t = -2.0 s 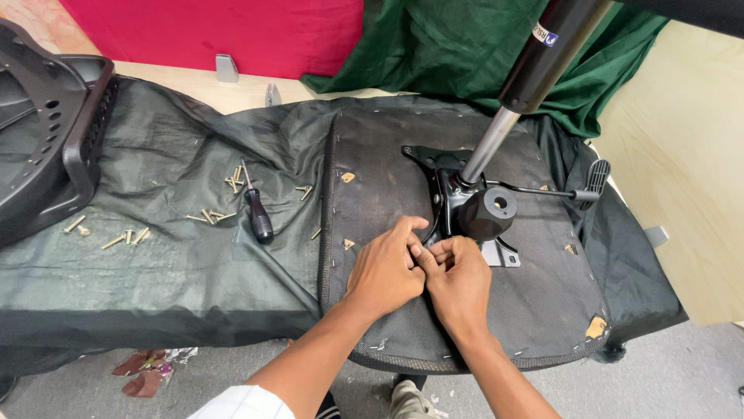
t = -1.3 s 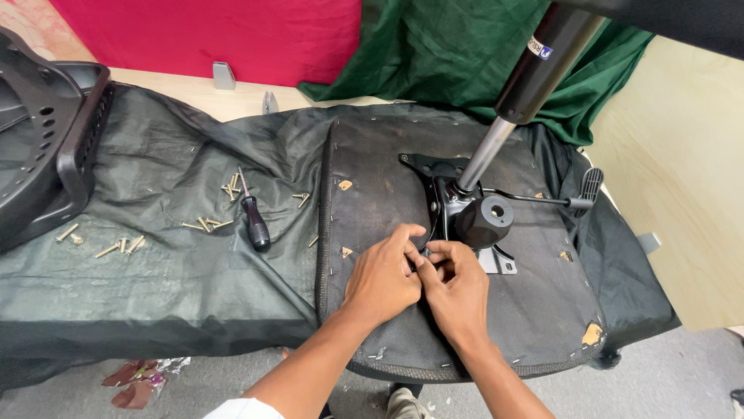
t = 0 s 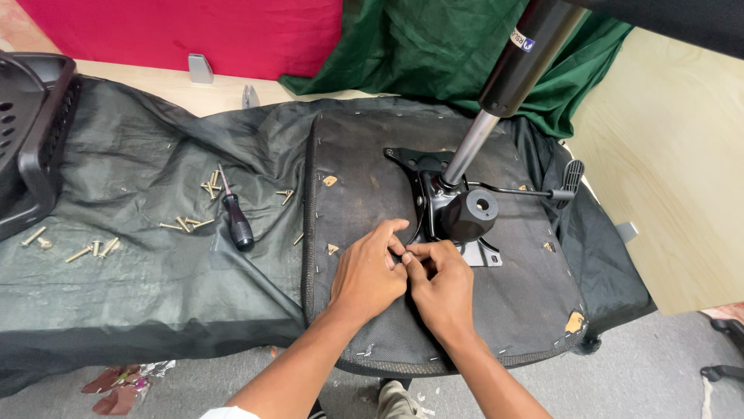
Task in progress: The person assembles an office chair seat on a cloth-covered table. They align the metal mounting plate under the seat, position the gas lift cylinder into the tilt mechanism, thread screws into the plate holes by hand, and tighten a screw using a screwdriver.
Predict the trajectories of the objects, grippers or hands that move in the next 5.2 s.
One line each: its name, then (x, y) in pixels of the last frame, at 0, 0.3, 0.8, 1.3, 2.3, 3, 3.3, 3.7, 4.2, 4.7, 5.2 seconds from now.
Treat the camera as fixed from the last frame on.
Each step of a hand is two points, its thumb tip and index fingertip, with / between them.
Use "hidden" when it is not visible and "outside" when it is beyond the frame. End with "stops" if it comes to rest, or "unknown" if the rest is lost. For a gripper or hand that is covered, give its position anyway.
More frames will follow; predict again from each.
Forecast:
right hand: (405, 257)/(412, 251) (411, 259)/(410, 243) (404, 255)/(418, 257) (407, 258)/(410, 250) (409, 261)/(408, 248) (406, 253)/(422, 267) (411, 256)/(412, 246) (415, 263)/(411, 247) (406, 259)/(413, 254) (408, 259)/(410, 251) (411, 262)/(409, 249)

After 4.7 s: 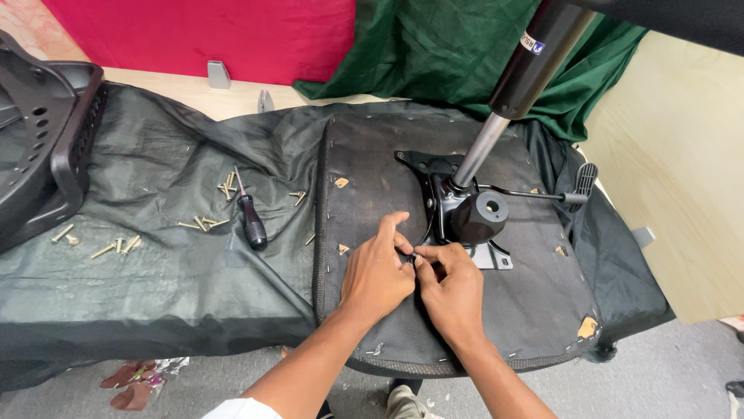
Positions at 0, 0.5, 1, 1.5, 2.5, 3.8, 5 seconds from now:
brass screw: (187, 225) (187, 225) (187, 225) (187, 225) (187, 225) (227, 171) (520, 254)
left hand: (408, 265)/(403, 214) (408, 266)/(403, 217) (405, 267)/(403, 220) (407, 263)/(403, 224) (232, 205)/(223, 192) (234, 172)/(222, 167) (430, 259)/(420, 237)
right hand: (418, 259)/(419, 251) (420, 262)/(418, 250) (423, 258)/(427, 249) (418, 260)/(424, 253) (416, 256)/(419, 257) (418, 260)/(419, 251) (522, 251)/(525, 243)

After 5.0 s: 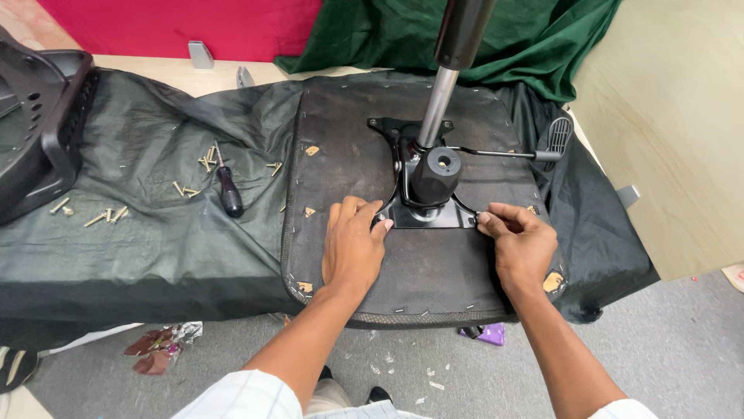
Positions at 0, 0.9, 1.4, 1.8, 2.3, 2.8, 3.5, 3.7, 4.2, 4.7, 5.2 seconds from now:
brass screw: (478, 216) (456, 221) (461, 224) (458, 220) (458, 220) (459, 219) (455, 218) (462, 219) (473, 218) (473, 218) (479, 225)
brass screw: (282, 208) (282, 208) (282, 208) (282, 208) (282, 208) (282, 208) (282, 208) (282, 208) (282, 208) (282, 193) (281, 178)
left hand: (390, 224)/(381, 203) (407, 234)/(380, 200) (406, 233)/(380, 198) (406, 232)/(381, 199) (406, 233)/(384, 201) (406, 232)/(381, 200) (403, 232)/(380, 201) (404, 232)/(380, 201) (401, 229)/(377, 205) (288, 195)/(283, 189) (286, 186)/(289, 183)
right hand: (487, 216)/(492, 208) (461, 223)/(471, 217) (468, 223)/(472, 213) (463, 219)/(476, 225) (461, 219)/(475, 224) (463, 217)/(476, 230) (456, 219)/(476, 228) (461, 220)/(469, 212) (462, 220)/(479, 208) (464, 218)/(480, 220) (470, 226)/(476, 217)

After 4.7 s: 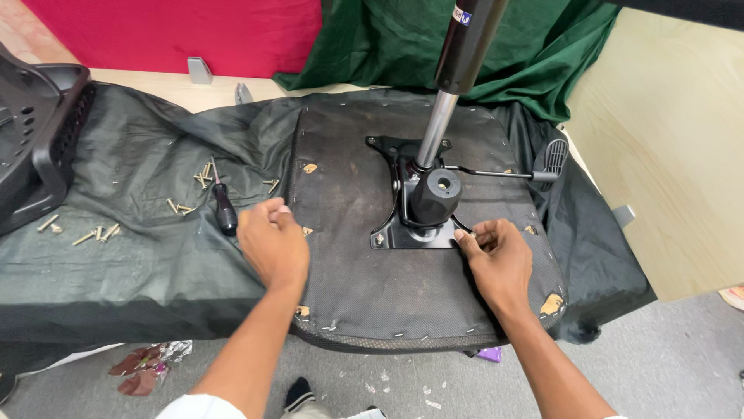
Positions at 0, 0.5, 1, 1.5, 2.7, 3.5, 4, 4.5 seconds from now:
brass screw: (274, 208) (276, 193) (277, 178) (316, 172) (304, 165) (373, 132) stops
left hand: (285, 211)/(280, 205) (283, 201)/(286, 198) (275, 183)/(269, 182) (322, 175)/(317, 172) (305, 171)/(305, 160) (363, 136)/(359, 115) (369, 147)/(356, 116) (371, 148)/(356, 117)
right hand: (460, 236)/(477, 238) (466, 244)/(473, 234) (462, 232)/(477, 242) (467, 231)/(477, 246) (499, 156)/(490, 172) (381, 136)/(380, 131) (379, 128)/(381, 124) (373, 132)/(372, 127)

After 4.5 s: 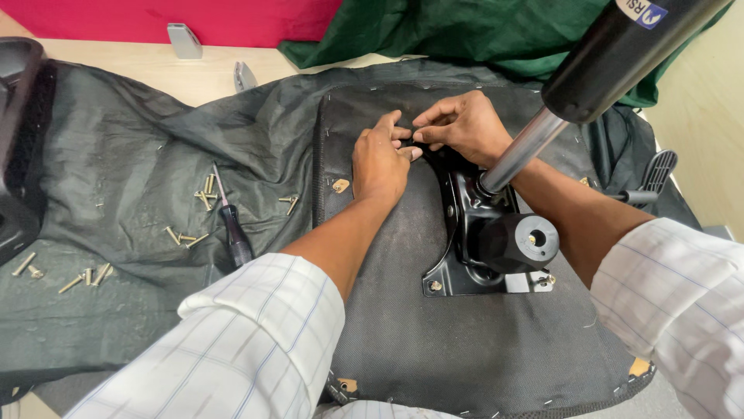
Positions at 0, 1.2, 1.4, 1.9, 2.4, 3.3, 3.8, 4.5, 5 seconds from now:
brass screw: (414, 136) (410, 138) (416, 132) (423, 140) (425, 142) (440, 139) (439, 140) (437, 140) hidden
left hand: (416, 155)/(397, 112) (418, 155)/(406, 112) (415, 151)/(414, 123) (427, 139)/(404, 137) (418, 141)/(427, 137) (436, 139)/(431, 135) (424, 133)/(426, 109) (425, 137)/(435, 134) (428, 139)/(416, 134)
right hand: (420, 134)/(418, 125) (414, 137)/(416, 137) (423, 130)/(420, 131) (483, 156)/(474, 149) (559, 225)/(526, 212) (560, 261)/(535, 241) stops

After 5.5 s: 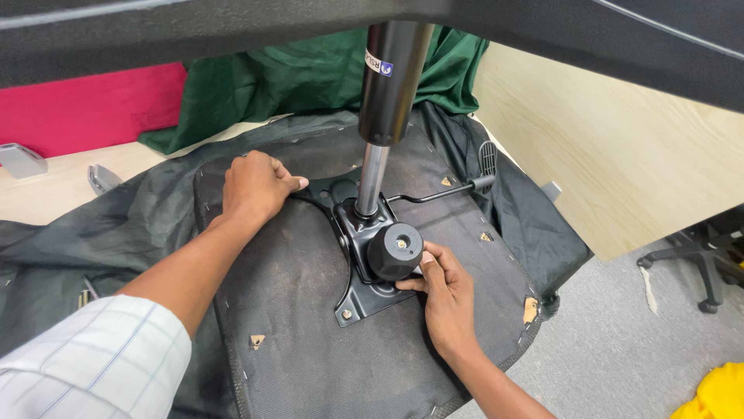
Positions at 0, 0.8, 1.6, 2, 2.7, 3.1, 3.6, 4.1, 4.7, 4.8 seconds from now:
brass screw: (81, 300) (81, 300) (81, 300) (81, 300) (81, 300) (84, 308) (88, 318) (81, 306) (284, 268) (316, 257)
left hand: (303, 184)/(282, 186) (303, 179)/(287, 182) (299, 182)/(282, 186) (292, 191)/(300, 174) (233, 236)/(222, 221) (141, 283)/(125, 270) (99, 315)/(91, 316) (106, 296)/(93, 291) (284, 258)/(293, 260) (306, 251)/(311, 255)
right hand: (428, 253)/(408, 243) (426, 251)/(409, 242) (426, 252)/(408, 243) (427, 254)/(409, 244) (359, 308)/(366, 323) (224, 335)/(238, 335) (222, 342)/(234, 342) (213, 318)/(218, 303) (299, 260)/(299, 248) (331, 248)/(329, 236)

